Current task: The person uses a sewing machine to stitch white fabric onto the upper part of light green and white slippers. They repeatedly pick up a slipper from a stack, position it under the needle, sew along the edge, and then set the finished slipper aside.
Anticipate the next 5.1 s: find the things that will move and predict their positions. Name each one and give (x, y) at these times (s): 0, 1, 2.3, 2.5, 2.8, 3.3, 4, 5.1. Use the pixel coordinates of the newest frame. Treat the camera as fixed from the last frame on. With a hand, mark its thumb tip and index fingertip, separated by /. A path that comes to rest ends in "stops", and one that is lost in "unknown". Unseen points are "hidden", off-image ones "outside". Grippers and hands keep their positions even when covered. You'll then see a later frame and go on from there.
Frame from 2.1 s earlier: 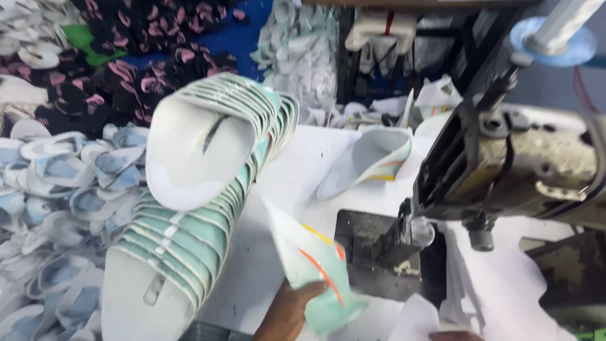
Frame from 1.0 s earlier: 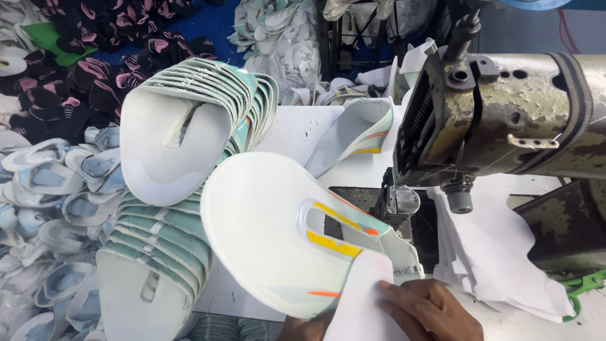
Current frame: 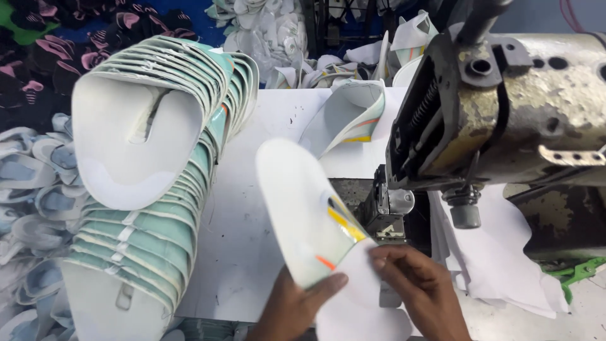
light green and white slipper upper: (308, 218) (349, 157) (316, 196) (317, 176) (315, 172) (318, 219) (375, 273) (318, 220)
white fabric piece: (360, 298) (317, 262) (367, 260) (360, 246) (361, 244) (376, 253) (347, 214) (372, 243)
left hand: (340, 275)/(336, 245) (339, 217)/(321, 185) (349, 229)/(349, 196) (350, 206)/(347, 173) (361, 213)/(326, 176) (359, 281)/(369, 233) (370, 262)/(358, 215) (386, 275)/(390, 233)
right hand: (379, 271)/(377, 262) (367, 235)/(355, 254) (394, 249)/(397, 261) (388, 233)/(387, 242) (393, 238)/(385, 243) (439, 340)/(400, 285) (406, 249)/(391, 260) (403, 272)/(391, 260)

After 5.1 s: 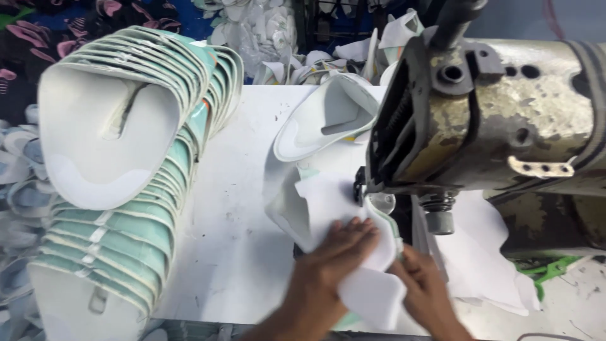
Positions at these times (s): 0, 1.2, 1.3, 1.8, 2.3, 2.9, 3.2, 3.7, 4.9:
light green and white slipper upper: (303, 213) (271, 202) (269, 203) (268, 210) (292, 250) (295, 249) (295, 236) (287, 226) (307, 234)
white fabric piece: (355, 237) (331, 222) (330, 223) (328, 204) (342, 225) (335, 214) (338, 203) (335, 188) (340, 202)
left hand: (366, 267)/(371, 226) (329, 250)/(354, 222) (328, 251)/(354, 223) (338, 241)/(358, 216) (355, 271)/(359, 236) (375, 268)/(365, 231) (360, 261)/(356, 221) (342, 245)/(351, 211) (330, 221)/(310, 192)
right hand: (386, 267)/(375, 254) (333, 248)/(327, 231) (333, 252)/(329, 232) (336, 246)/(336, 220) (367, 263)/(366, 238) (379, 262)/(385, 224) (373, 257)/(368, 225) (358, 246)/(350, 226) (362, 245)/(342, 248)

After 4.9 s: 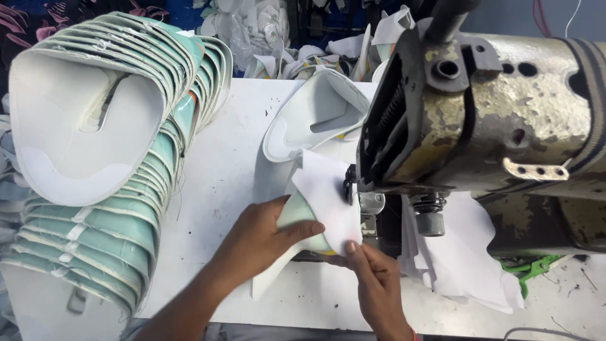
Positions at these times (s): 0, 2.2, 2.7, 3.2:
light green and white slipper upper: (295, 232) (323, 216) (302, 134) (320, 102)
white fabric piece: (329, 199) (329, 149) hidden hidden
left hand: (319, 220)/(299, 189) (322, 188)/(296, 161) (318, 149)/(332, 119) (281, 215)/(279, 203)

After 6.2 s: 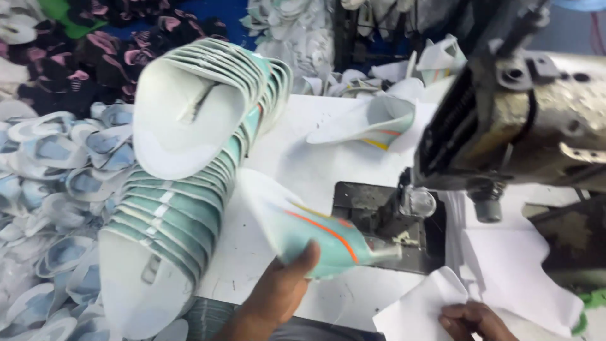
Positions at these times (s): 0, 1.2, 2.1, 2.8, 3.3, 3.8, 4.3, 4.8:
light green and white slipper upper: (308, 232) (329, 227) (318, 220) (323, 230) (326, 212) (360, 161) (371, 149) (386, 150)
white fabric piece: (421, 308) (382, 335) (386, 318) (386, 320) (372, 304) (353, 249) (343, 238) (326, 228)
left hand: (331, 251)/(342, 232) (352, 303)/(360, 271) (343, 296)/(349, 276) (359, 311)/(354, 280) (347, 290)/(348, 262) (359, 225)/(363, 200) (355, 213)/(352, 191) (353, 210)/(361, 191)
right hand: (446, 329)/(450, 327) outside/(405, 328) (404, 308)/(404, 287) (398, 290)/(400, 287) (391, 272)/(380, 262) (403, 236)/(399, 220) (404, 228)/(400, 223) (373, 224)/(360, 245)

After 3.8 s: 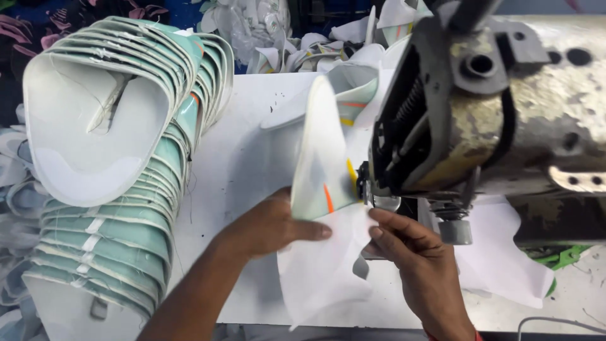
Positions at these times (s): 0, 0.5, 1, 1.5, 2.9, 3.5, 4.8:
light green and white slipper upper: (324, 156) (336, 141) (353, 141) (334, 124) (300, 195) (309, 165) (358, 272)
white fabric piece: (322, 265) (310, 252) (293, 242) (308, 236) (359, 266) (352, 251) (335, 219)
left hand: (328, 233)/(333, 199) (324, 219)/(320, 189) (321, 215)/(329, 189) (320, 212)/(319, 187) (346, 251)/(339, 219) (344, 206)/(331, 177) (351, 264)/(341, 225)
right hand: (381, 234)/(376, 216) (380, 228)/(376, 220) (346, 226)/(334, 249) (350, 213)/(345, 241) (391, 256)/(384, 247) (384, 227)/(377, 224) (407, 258)/(394, 269)

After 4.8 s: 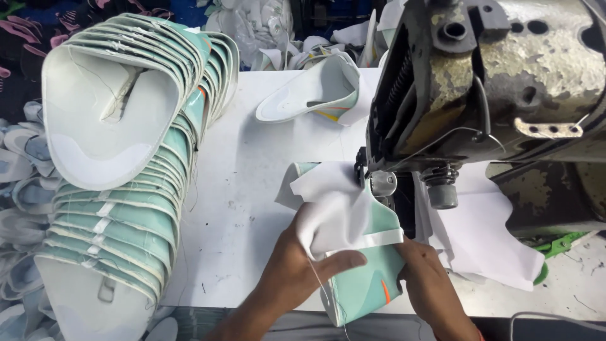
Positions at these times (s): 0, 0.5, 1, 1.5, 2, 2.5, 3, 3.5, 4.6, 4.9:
light green and white slipper upper: (355, 256) (342, 225) (317, 212) (314, 217) (298, 184) (281, 176) (277, 189) (273, 212) (297, 228) (292, 208)
white fabric piece: (333, 207) (352, 230) (374, 241) (342, 207) (335, 180) (334, 203) (338, 204) (328, 201) (337, 187) (338, 183)
left hand: (348, 242)/(338, 209) (357, 283)/(375, 228) (388, 274)/(388, 234) (333, 248)/(367, 209) (314, 221)/(362, 207) (328, 237)/(360, 218) (339, 237)/(363, 214) (351, 248)/(360, 219) (362, 249)/(356, 206) (336, 224)/(349, 201)
right hand: (402, 245)/(390, 257) (393, 252)/(383, 246) (402, 261)/(393, 246) (364, 255)/(353, 240) (328, 227)/(325, 216) (331, 250)/(331, 223) (348, 246)/(348, 220) (362, 248)/(358, 214) (368, 247)/(366, 213) (352, 238)/(347, 223)

